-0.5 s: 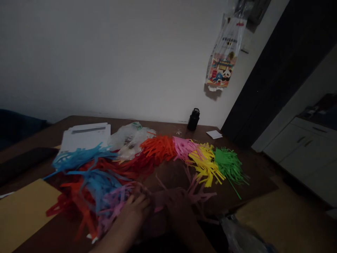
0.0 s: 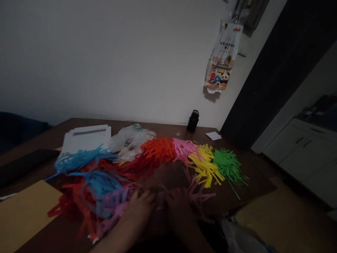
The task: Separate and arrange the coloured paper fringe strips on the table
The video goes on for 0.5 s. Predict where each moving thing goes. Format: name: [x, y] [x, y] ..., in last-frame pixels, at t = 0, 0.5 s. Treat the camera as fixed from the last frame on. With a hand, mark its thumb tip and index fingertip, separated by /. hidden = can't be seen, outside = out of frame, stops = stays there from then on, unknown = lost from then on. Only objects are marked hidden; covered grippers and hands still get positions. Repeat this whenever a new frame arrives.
right hand: [166, 202]/[164, 203] [165, 195]/[161, 196]

